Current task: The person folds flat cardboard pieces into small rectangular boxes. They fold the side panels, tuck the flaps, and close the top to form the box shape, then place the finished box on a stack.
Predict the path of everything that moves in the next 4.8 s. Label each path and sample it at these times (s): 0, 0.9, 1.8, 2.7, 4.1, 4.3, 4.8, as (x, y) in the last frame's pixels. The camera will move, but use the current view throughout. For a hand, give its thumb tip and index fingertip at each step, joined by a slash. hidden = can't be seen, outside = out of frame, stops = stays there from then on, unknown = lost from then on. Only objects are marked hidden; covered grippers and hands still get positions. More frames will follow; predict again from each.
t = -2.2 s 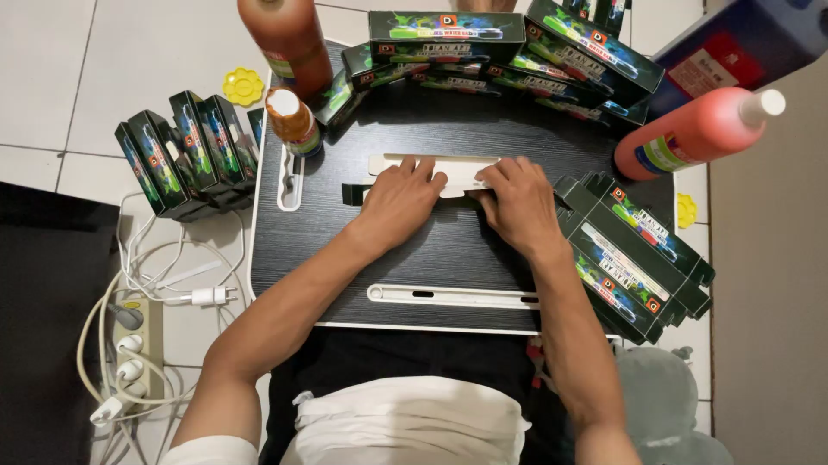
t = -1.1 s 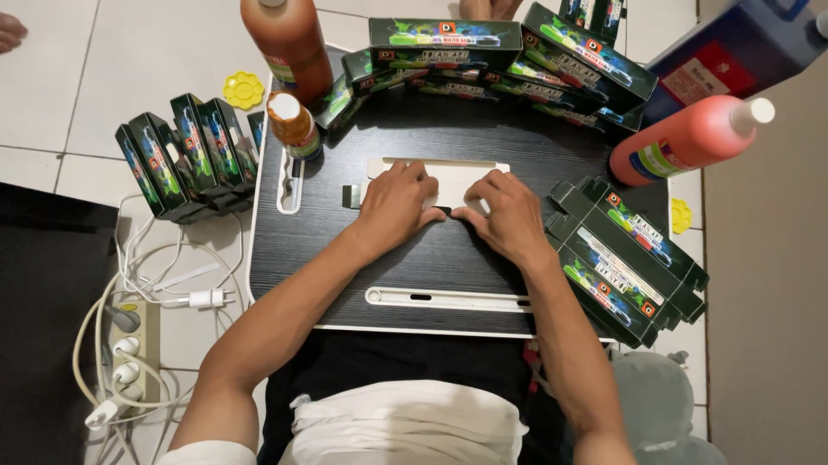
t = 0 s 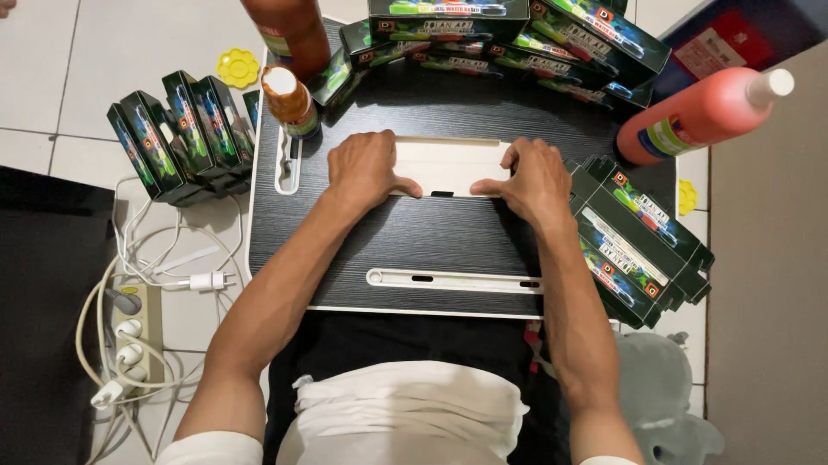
green printed cardboard box blank with white inside: (446, 168) (456, 155) (445, 173) (444, 171) (476, 171) (479, 188) (470, 183)
left hand: (418, 198)/(387, 161) (441, 187)/(446, 159) (428, 202)/(432, 178) (439, 211)/(427, 190) (501, 251)/(489, 220) (467, 161)/(453, 125) (434, 132)/(420, 106)
right hand: (474, 194)/(507, 171) (496, 169)/(503, 150) (476, 193)/(483, 183) (468, 201)/(459, 194) (499, 171)/(525, 146) (508, 169)/(515, 154) (489, 156)/(502, 148)

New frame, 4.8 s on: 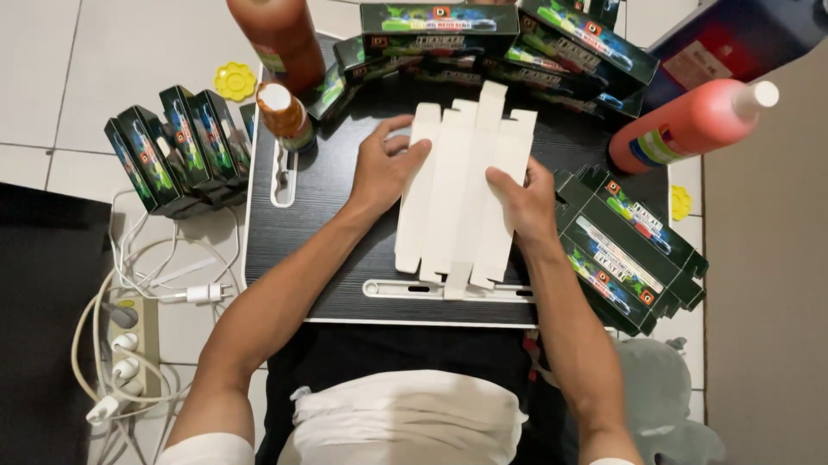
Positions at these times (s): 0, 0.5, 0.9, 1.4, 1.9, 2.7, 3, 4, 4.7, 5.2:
green printed cardboard box blank with white inside: (464, 194) (462, 196) (462, 196) (458, 187) (457, 194) (455, 206) (460, 199) (479, 203) (480, 226) (461, 209)
left hand: (427, 143)/(414, 118) (470, 175)/(450, 161) (453, 177)/(455, 169) (442, 151)/(446, 152) (455, 170)/(463, 153) (464, 190)/(476, 206) (472, 210)/(467, 203) (457, 255)/(454, 242) (475, 206)/(485, 182) (480, 202)/(447, 164)
right hand: (482, 167)/(495, 159) (465, 168)/(478, 163) (476, 173)/(483, 160) (498, 168)/(506, 157) (479, 174)/(491, 162) (469, 169)/(484, 152) (479, 165)/(493, 166) (522, 153)/(520, 180) (517, 153)/(498, 161) (481, 184)/(482, 146)

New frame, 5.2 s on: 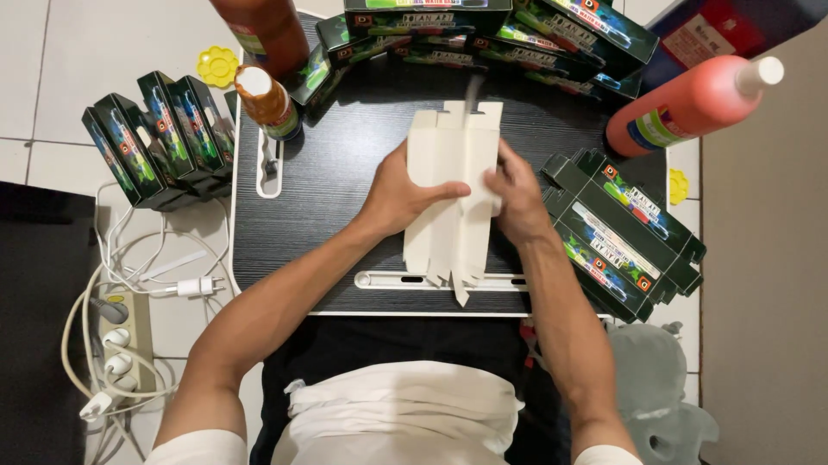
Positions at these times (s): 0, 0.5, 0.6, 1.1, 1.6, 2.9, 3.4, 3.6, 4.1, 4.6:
green printed cardboard box blank with white inside: (454, 198) (460, 202) (460, 201) (458, 199) (456, 198) (444, 215) (437, 220) (441, 214) (438, 215) (434, 220)
left hand: (473, 190)/(439, 150) (418, 146)/(425, 124) (426, 145)/(423, 126) (427, 143)/(422, 126) (417, 135)/(411, 122) (420, 153)/(424, 132) (422, 164)/(424, 147) (435, 189)/(428, 146) (424, 165)/(419, 152) (419, 162)/(411, 168)
right hand: (475, 171)/(475, 132) (457, 181)/(478, 167) (458, 179)/(478, 167) (454, 179)/(476, 169) (453, 181)/(476, 166) (447, 188)/(457, 181) (441, 190)/(453, 185) (450, 184)/(460, 180) (443, 186)/(460, 177) (441, 181)/(456, 180)

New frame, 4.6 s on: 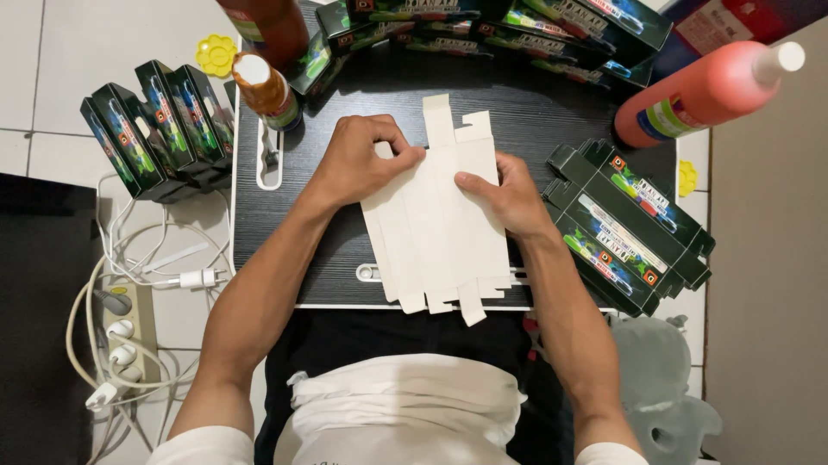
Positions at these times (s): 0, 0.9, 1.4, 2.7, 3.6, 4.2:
green printed cardboard box blank with white inside: (436, 213) (444, 210) (444, 185) (445, 197) (450, 192) (443, 193)
left hand: (421, 153)/(413, 160) (445, 150)/(449, 130) (452, 127)/(460, 110) (444, 105)/(443, 93) (447, 127)/(438, 89) (438, 126)/(441, 85)
right hand: (443, 174)/(459, 172) (461, 152)/(469, 162) (471, 117)/(475, 139) (471, 148)/(471, 133) (487, 141)/(500, 122) (472, 145)/(515, 98)

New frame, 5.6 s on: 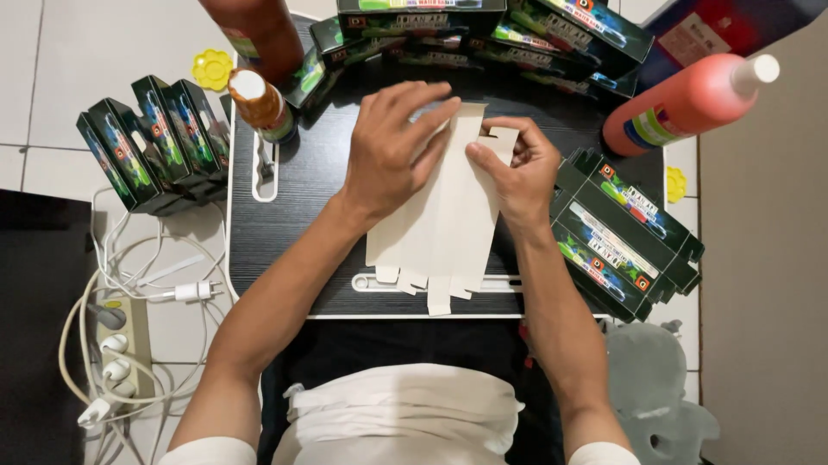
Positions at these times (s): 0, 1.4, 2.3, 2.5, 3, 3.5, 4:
green printed cardboard box blank with white inside: (437, 207) (425, 209) (433, 207) (432, 206) (428, 221) (425, 218) (477, 153)
left hand: (451, 128)/(456, 102) (455, 144)/(445, 132) (447, 125)/(435, 124) (449, 124)/(437, 120) (460, 147)/(444, 148) (473, 140)/(451, 144) (437, 149)/(415, 111)
right hand: (467, 146)/(488, 128) (458, 151)/(469, 127) (457, 163)/(468, 138) (459, 164)/(466, 142) (460, 149)/(468, 149) (471, 146)/(479, 129) (558, 120)/(603, 105)

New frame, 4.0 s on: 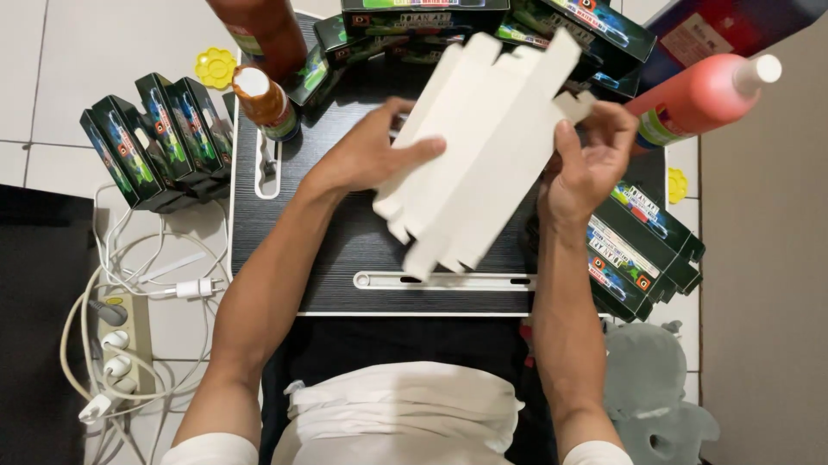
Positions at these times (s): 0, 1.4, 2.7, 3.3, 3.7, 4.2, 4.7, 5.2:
green printed cardboard box blank with white inside: (479, 152) (430, 220) (426, 214) (450, 201) (446, 202) (445, 209) (442, 214) (444, 204)
left hand: (439, 148)/(417, 110) (431, 145)/(433, 136) (440, 134)/(424, 140) (438, 123)/(423, 67) (442, 130)/(442, 93) (455, 148)/(442, 144) (456, 150)/(437, 152) (439, 128)/(429, 72)
right hand: (560, 120)/(604, 106) (462, 188)/(463, 179) (447, 161)/(455, 139) (480, 147)/(497, 110) (486, 152)/(490, 129) (481, 146)/(496, 121) (466, 161)/(489, 124) (479, 159)/(500, 148)

